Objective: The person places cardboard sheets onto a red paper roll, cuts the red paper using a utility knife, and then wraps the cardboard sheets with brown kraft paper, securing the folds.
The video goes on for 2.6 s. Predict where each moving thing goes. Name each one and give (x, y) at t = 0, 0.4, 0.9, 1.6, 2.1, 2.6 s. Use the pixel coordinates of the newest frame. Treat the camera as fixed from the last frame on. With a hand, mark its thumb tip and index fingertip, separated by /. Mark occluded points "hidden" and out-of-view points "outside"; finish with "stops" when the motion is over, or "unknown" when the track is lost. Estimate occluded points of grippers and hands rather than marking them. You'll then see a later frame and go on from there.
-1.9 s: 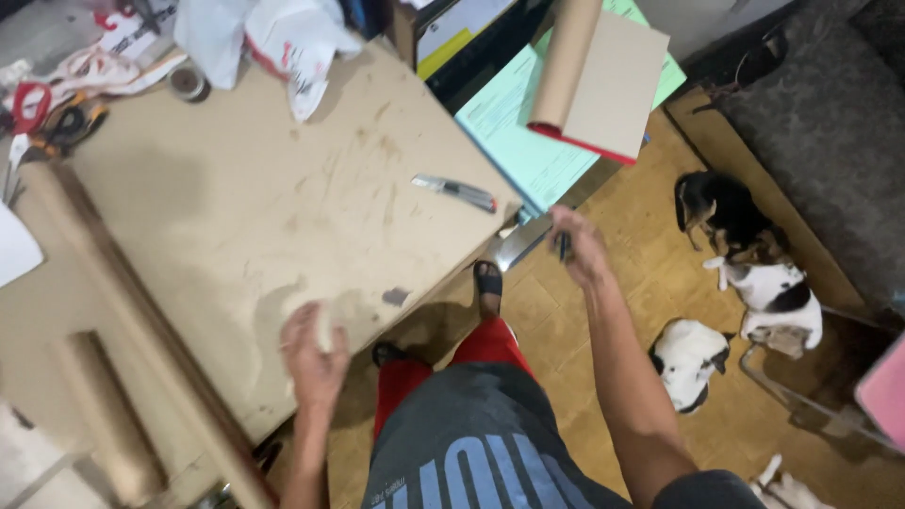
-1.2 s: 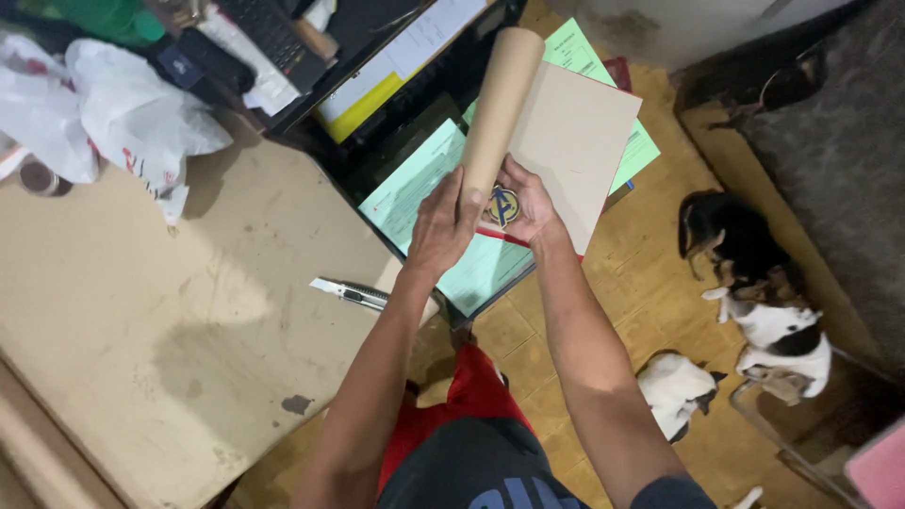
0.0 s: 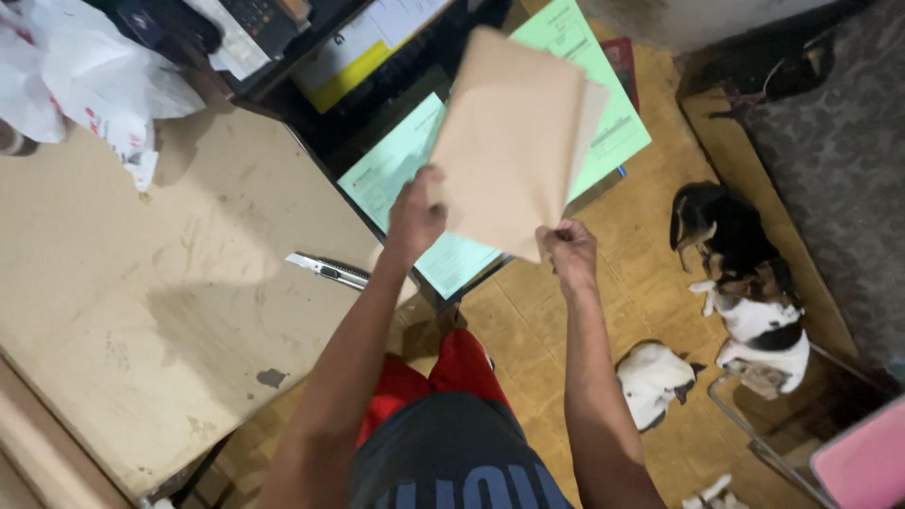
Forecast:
folded kraft cover with red lining: (512, 146) (479, 150) (491, 153) (485, 139) (470, 183) (470, 183)
left hand: (439, 205)/(440, 172) (441, 223)/(465, 183) (475, 231)/(474, 182) (457, 221)/(442, 188) (115, 466)/(96, 460) (11, 495)/outside
right hand: (544, 229)/(552, 229) (543, 206)/(543, 205) (560, 151)/(570, 159) (512, 178)/(509, 167) (450, 330)/(463, 323) (296, 468)/(315, 444)

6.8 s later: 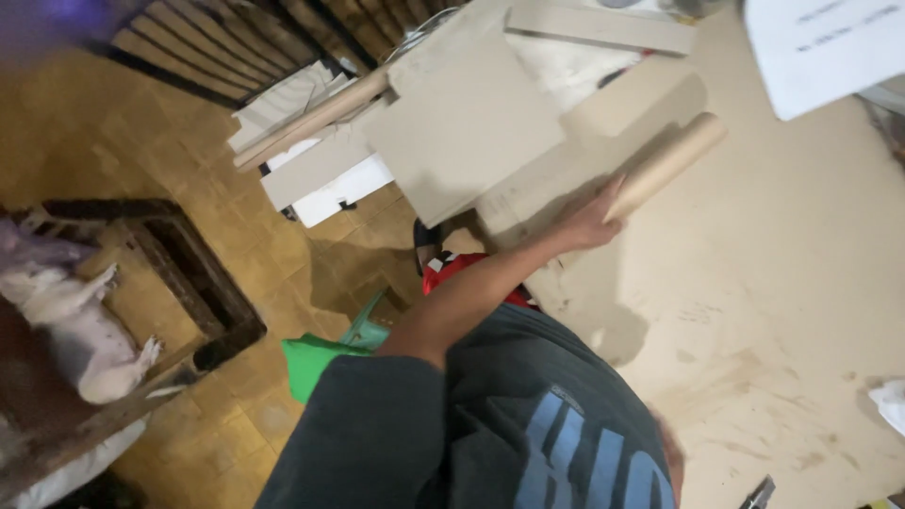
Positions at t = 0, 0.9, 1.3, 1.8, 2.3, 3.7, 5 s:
short kraft-backed red paper roll: (662, 170) (711, 269) (685, 282) (692, 320) (677, 318) (676, 319) (675, 291)
gray cardboard sheet: (464, 124) (464, 124) (464, 124) (463, 128) (465, 121) (458, 130) (626, 192)
left hand: (620, 229)/(622, 182) (657, 325)/(688, 276) (567, 266)/(576, 236) (435, 149)/(398, 92) (411, 96)/(396, 86) (418, 142)/(398, 92) (491, 151)/(504, 146)

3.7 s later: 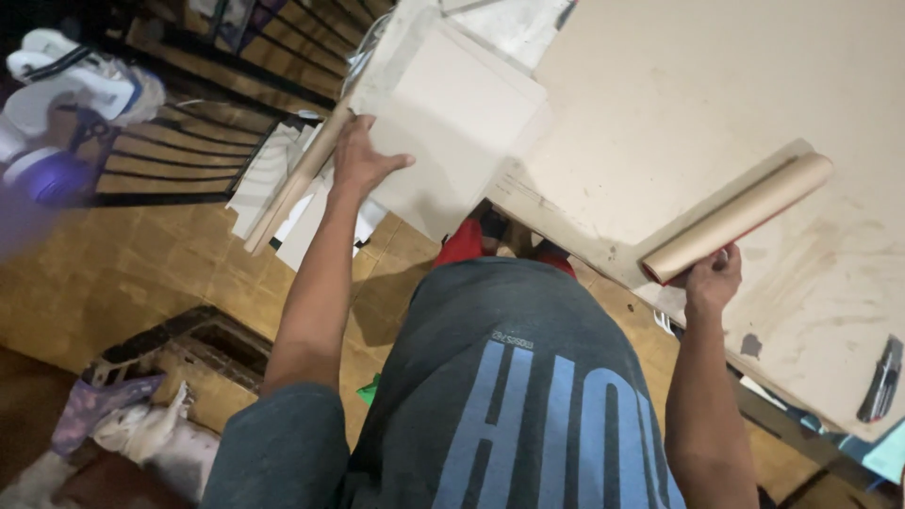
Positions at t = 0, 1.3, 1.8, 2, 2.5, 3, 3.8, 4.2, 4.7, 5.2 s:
short kraft-backed red paper roll: (735, 219) (725, 192) (723, 217) (722, 228) (627, 151) (641, 140) (647, 150) (676, 185) (695, 197) (699, 197)
gray cardboard sheet: (445, 130) (637, 117) (824, 245) (861, 246) (714, 169) (689, 195) (703, 190) (746, 256) (767, 262) (774, 266)
gray cardboard sheet: (467, 116) hidden (819, 232) (840, 227) (713, 154) (694, 181) (689, 167) (734, 239) (748, 248) (754, 252)
left hand: (413, 159)/(373, 119) (485, 137)/(495, 126) (742, 242)/(736, 228) (782, 241)/(766, 231) (667, 176)/(662, 165) (646, 191)/(647, 178) (673, 216)/(651, 163) (684, 258)/(694, 209) (710, 263)/(719, 213) (707, 255)/(710, 215)
right hand: (716, 252)/(721, 242) (719, 251)/(721, 241) (765, 283)/(755, 276) (764, 267)/(752, 261) (766, 282)/(753, 278) (778, 249)/(778, 240) (719, 268)/(723, 260) (752, 293)/(765, 290) (771, 297)/(782, 295) (784, 299)/(792, 301)

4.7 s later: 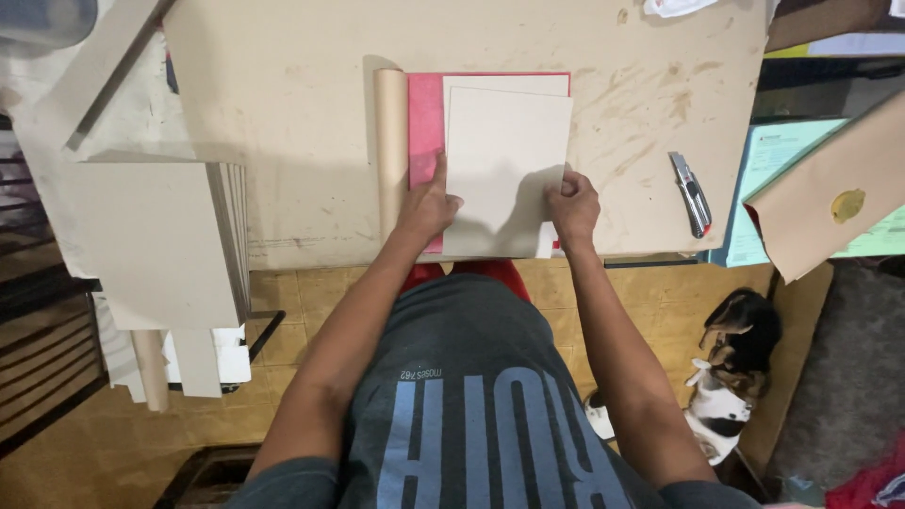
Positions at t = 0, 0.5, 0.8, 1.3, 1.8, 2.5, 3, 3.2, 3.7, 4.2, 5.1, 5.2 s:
short kraft-backed red paper roll: (403, 160) (410, 157) (414, 147) (263, 157) (237, 150) (321, 132) (332, 144) stops
gray cardboard sheet: (505, 173) (506, 177) (506, 174) (408, 167) (413, 153) stops
gray cardboard sheet: (508, 156) (513, 158) (512, 154) (515, 159) (506, 163) (551, 150) (548, 149) (561, 143) (577, 147) stops
silver utility knife: (690, 194) (690, 194) (690, 194) (690, 194) (690, 194) (693, 187) (717, 194) stops
left hand: (461, 204)/(442, 154) (457, 197)/(441, 159) (444, 203)/(438, 172) (290, 215)/(270, 170) (264, 216)/(261, 171) (382, 177)/(385, 168) (501, 198)/(498, 180) (516, 193)/(511, 168) (523, 197)/(523, 169) stops
right hand: (550, 187)/(563, 176) (551, 189)/(567, 181) (549, 189)/(571, 179) (470, 188)/(474, 159) (571, 182)/(570, 171) (678, 195)/(691, 178) (609, 192)/(611, 176) (617, 194)/(627, 171) (637, 189)/(645, 173) stops

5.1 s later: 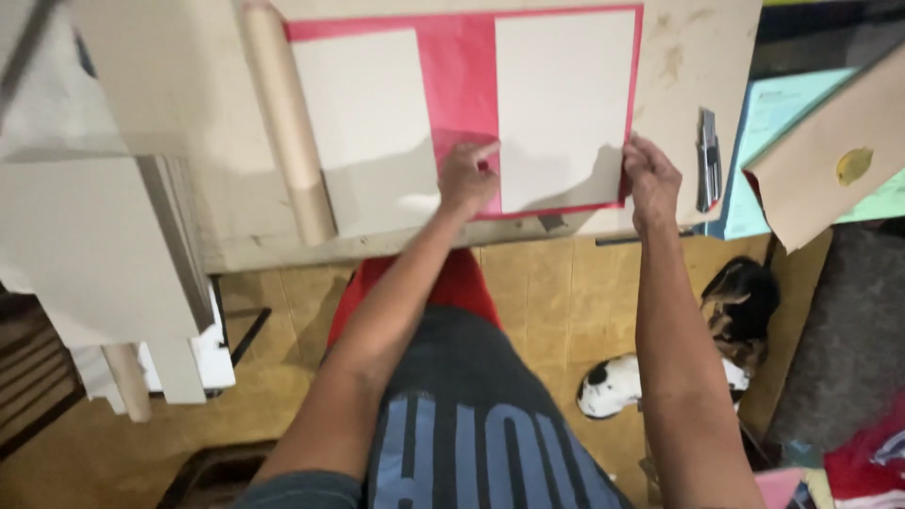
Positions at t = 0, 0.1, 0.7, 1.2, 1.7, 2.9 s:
gray cardboard sheet: (563, 110) (556, 112) (568, 111) (568, 132) (572, 114) (553, 114)
left hand: (488, 166)/(496, 140) (488, 169)/(497, 141) (485, 168)/(499, 136) (491, 173)/(502, 141) (485, 167)/(496, 140) (307, 202)/(303, 173)
right hand: (625, 148)/(633, 131) (624, 155)/(631, 133) (628, 148)/(635, 135) (634, 154)/(636, 139) (640, 161)/(640, 138) (432, 193)/(443, 166)

